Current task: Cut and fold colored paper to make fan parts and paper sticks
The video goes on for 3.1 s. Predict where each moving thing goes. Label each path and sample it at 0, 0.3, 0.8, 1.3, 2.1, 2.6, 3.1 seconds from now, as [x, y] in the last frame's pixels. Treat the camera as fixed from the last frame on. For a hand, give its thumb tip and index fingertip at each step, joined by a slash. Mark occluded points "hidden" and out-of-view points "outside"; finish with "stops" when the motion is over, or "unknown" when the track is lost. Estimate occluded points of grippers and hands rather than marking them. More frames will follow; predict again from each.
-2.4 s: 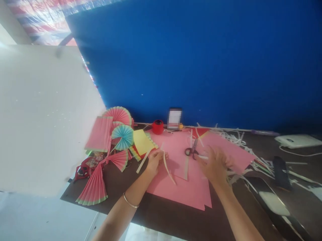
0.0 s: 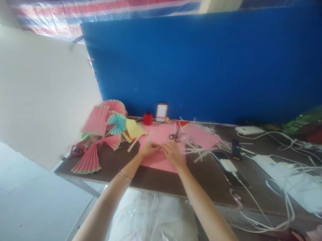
yellow paper strip: [160, 147] [160, 147] [160, 147] [160, 147] [160, 147] [155, 142] [160, 137]
left hand: [159, 148]/[162, 149] [158, 148]/[161, 149] [158, 149]/[161, 149] [159, 149]/[161, 149] [159, 149]/[161, 150] [155, 143]/[157, 144] [149, 136]/[151, 138]
right hand: [163, 147]/[160, 148] [163, 147]/[160, 148] [163, 148]/[161, 150] [163, 148]/[160, 149] [163, 148]/[161, 150] [171, 143]/[169, 143] [199, 141]/[195, 140]

